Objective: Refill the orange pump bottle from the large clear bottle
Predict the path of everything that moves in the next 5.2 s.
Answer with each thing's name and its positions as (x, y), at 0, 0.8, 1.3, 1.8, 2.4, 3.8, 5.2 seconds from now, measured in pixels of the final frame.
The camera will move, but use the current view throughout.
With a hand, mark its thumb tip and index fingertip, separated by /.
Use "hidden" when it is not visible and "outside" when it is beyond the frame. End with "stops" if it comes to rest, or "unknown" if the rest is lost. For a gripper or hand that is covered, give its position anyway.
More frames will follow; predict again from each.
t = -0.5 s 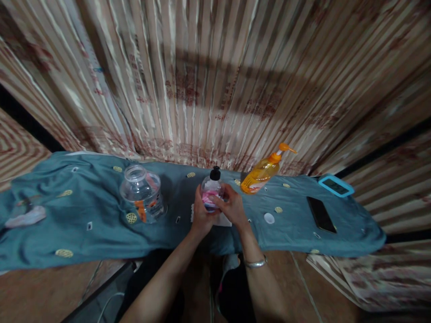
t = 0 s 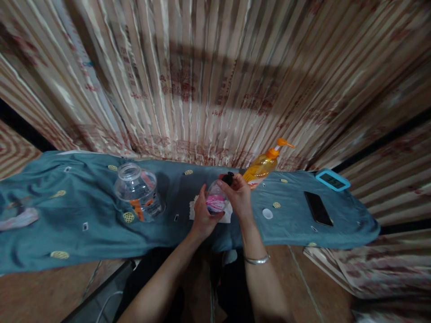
black bottle cap: (228, 179) (222, 176) (223, 176) (225, 177) (228, 176) (230, 177) (254, 184)
right hand: (218, 182)/(225, 179) (213, 181)/(223, 171) (214, 182)/(225, 172) (216, 182)/(227, 175) (221, 181)/(223, 173) (222, 182)/(228, 177) (244, 188)/(247, 183)

